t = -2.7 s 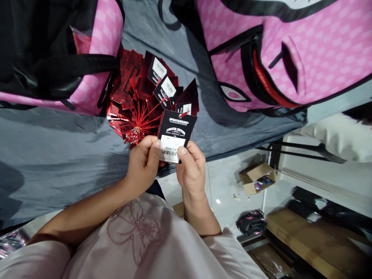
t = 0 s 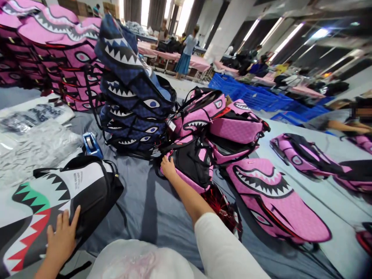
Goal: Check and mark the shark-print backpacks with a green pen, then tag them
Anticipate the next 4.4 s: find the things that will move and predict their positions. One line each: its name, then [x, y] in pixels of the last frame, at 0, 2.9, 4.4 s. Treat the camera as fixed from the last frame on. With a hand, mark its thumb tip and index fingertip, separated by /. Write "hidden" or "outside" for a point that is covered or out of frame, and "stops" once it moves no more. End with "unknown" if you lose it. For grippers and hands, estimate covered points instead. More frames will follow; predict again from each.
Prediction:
bunch of red and black hang tags: [224, 209] [224, 209] [260, 239]
stack of blue shark backpacks: [133, 97] [161, 126] [182, 161]
pink backpack with black back panel: [191, 163] [211, 182] [211, 182]
left hand: [71, 233]/[78, 210] [158, 213]/[162, 203] [203, 242]/[200, 235]
right hand: [162, 166]/[160, 163] [197, 182]/[197, 176] [258, 247]/[254, 246]

